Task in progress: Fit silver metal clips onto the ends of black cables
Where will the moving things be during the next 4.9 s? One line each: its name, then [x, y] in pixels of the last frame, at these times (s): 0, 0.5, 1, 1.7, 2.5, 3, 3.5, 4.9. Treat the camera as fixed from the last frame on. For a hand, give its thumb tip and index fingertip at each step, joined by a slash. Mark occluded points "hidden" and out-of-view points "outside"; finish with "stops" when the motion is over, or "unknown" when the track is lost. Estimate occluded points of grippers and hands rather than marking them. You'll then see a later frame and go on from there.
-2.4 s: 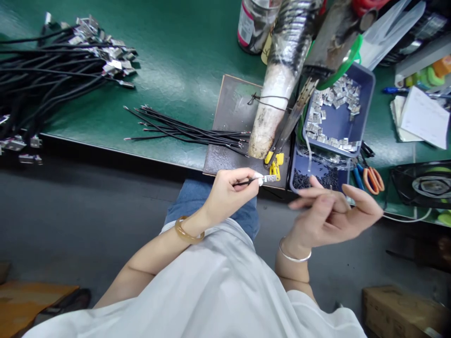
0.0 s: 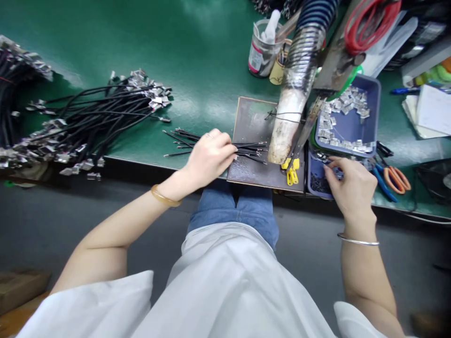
black cable: [211, 148] [213, 138] [210, 148] [261, 185] [262, 183] [261, 178] stops
small silver connector: hidden hidden [319, 172] [291, 181] [290, 178] [285, 175] [290, 170] [287, 174]
left hand: [234, 150]/[231, 153] [232, 132]/[239, 133] [232, 132]/[239, 129] [284, 186]/[287, 186] [282, 186]/[282, 189] [282, 178]/[283, 183] [283, 175]/[283, 180] [281, 176]/[280, 183]
right hand: [324, 167]/[324, 168] [325, 173]/[327, 177] [320, 173]/[327, 178] [296, 185]/[298, 185] [297, 185]/[303, 183] [290, 183]/[293, 183] [286, 180]/[290, 181] [289, 180]/[289, 180]

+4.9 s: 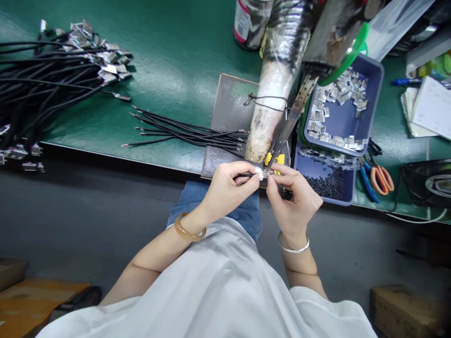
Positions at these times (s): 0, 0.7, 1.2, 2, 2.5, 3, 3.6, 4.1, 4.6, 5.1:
black cable: [240, 176] [240, 173] [241, 173] [240, 182] [238, 181] [240, 179] [239, 194] [234, 194] [241, 196] [242, 196]
small silver connector: [268, 174] [269, 172] [270, 171] [267, 180] [267, 177] [268, 177] [278, 200] [270, 189] [271, 187] [272, 186]
left hand: [260, 176]/[259, 183] [262, 176]/[262, 183] [264, 175]/[265, 182] [261, 184]/[260, 189] [258, 179]/[262, 181] [259, 175]/[264, 179] [271, 200]/[261, 209] [269, 192]/[268, 194] [259, 192]/[260, 194] [259, 193]/[260, 195]
right hand: [270, 180]/[269, 181] [269, 180]/[271, 184] [270, 179]/[270, 183] [272, 184]/[270, 187] [268, 182]/[270, 188] [266, 181]/[268, 187] [306, 163]/[306, 166] [318, 178]/[322, 181] [277, 185]/[270, 189] [274, 186]/[269, 191]

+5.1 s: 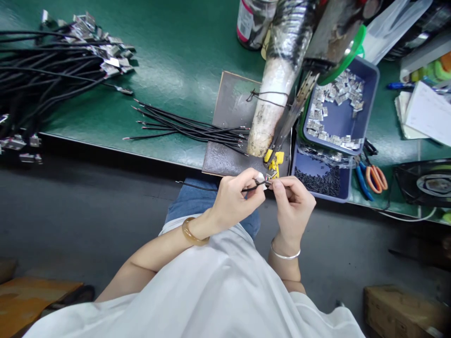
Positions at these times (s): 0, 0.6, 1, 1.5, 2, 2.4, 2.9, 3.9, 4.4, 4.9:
black cable: [242, 191] [240, 191] [236, 185] [242, 181] [244, 177] [244, 190] [250, 210] [220, 201] [213, 204] [202, 169]
small silver connector: [271, 181] [274, 184] [267, 178] [271, 170] [271, 167] [269, 182] hidden hidden hidden hidden
silver metal clip: hidden hidden hidden hidden hidden hidden hidden hidden [321, 117] [342, 158]
left hand: [259, 188]/[260, 189] [262, 189]/[268, 191] [255, 179]/[261, 182] [258, 172]/[261, 180] [260, 169]/[262, 179] [259, 182]/[257, 192] [245, 239]/[243, 240] [246, 204]/[253, 199] [234, 207]/[239, 207] [236, 168]/[236, 169]
right hand: [274, 181]/[269, 186] [277, 182]/[275, 176] [306, 186]/[319, 177] [270, 178]/[272, 179] [271, 174]/[271, 176] [281, 183]/[284, 185] [245, 214]/[252, 221] [348, 137]/[351, 137] [325, 117]/[330, 117] [338, 139]/[352, 145]

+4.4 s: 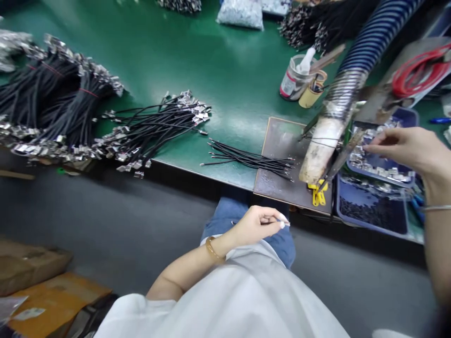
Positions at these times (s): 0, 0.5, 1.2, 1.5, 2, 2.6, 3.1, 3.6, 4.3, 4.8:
black cable: [265, 221] [270, 190] [295, 210] [295, 208] [291, 206] [291, 197] [292, 195] [293, 198] [293, 195] [295, 194]
silver metal clip: [362, 149] [396, 189] [325, 204] [327, 204] [325, 204] [316, 198] [314, 197] [316, 197] [315, 194] [318, 192]
thin silver solder wire: hidden [396, 155] [347, 174] stops
left hand: [287, 226]/[290, 227] [302, 191]/[295, 191] [329, 214]/[320, 213] [328, 209]/[319, 210] [319, 207]/[317, 210] [313, 199]/[312, 205] [311, 197]/[312, 204] [310, 197]/[314, 202] [309, 195]/[314, 199] [310, 194]/[314, 196]
right hand: [367, 150]/[373, 150] [390, 172]/[406, 177] [333, 208]/[335, 210] [334, 209]/[338, 212] [332, 206]/[336, 209] [320, 210]/[324, 211] [319, 211]/[321, 212] [319, 204]/[320, 205] [319, 203]/[320, 205] [320, 200]/[322, 203]

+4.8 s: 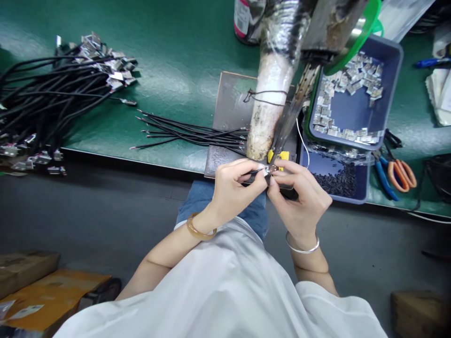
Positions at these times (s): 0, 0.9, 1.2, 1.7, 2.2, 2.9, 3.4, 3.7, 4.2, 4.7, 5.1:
black cable: [245, 176] [244, 178] [242, 175] [240, 174] [240, 183] [241, 180] [243, 192] [243, 198] [230, 202] [232, 204] [235, 201]
small silver connector: hidden hidden hidden hidden hidden hidden hidden hidden [180, 196] [191, 200] [197, 203]
silver metal clip: [269, 170] [269, 173] [268, 172] [266, 171] [271, 174] [272, 166] [274, 179] [276, 191] [271, 193] [267, 195] [271, 192]
left hand: [261, 173]/[266, 175] [260, 175]/[266, 178] [260, 175]/[266, 178] [259, 175]/[265, 178] [263, 179]/[268, 184] [260, 173]/[269, 175] [261, 182]/[268, 183] [258, 194]/[267, 194] [251, 196]/[261, 195] [257, 201]/[263, 204] [261, 197]/[264, 202]
right hand: [272, 180]/[271, 184] [271, 182]/[273, 188] [272, 180]/[273, 184] [271, 181]/[271, 185] [273, 182]/[272, 182] [271, 178]/[271, 179] [284, 174]/[287, 175] [278, 179]/[283, 183] [277, 186]/[282, 188] [273, 191]/[271, 194] [277, 187]/[276, 190]

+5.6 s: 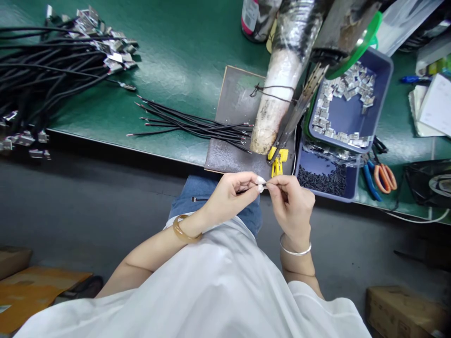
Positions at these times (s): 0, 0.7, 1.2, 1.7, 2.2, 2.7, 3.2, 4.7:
black cable: [238, 192] [237, 175] [239, 176] [238, 177] [239, 177] [238, 171] [240, 178] hidden
small silver connector: [194, 199] [195, 185] [183, 174] [177, 176] [179, 178] [196, 186] [191, 184] hidden
silver metal clip: [268, 185] [269, 169] [269, 164] [271, 166] [272, 166] [269, 166] [270, 165] hidden
left hand: [270, 190]/[265, 193] [264, 171]/[269, 172] [262, 166]/[269, 165] [262, 170]/[268, 167] [262, 169]/[270, 167] [265, 167]/[265, 174] [262, 167]/[269, 167] unknown
right hand: [267, 185]/[266, 188] [271, 178]/[272, 177] [271, 173]/[273, 175] [270, 175]/[273, 178] [270, 174]/[273, 177] [271, 173]/[271, 174] [271, 172]/[272, 172] [358, 134]/[367, 135]

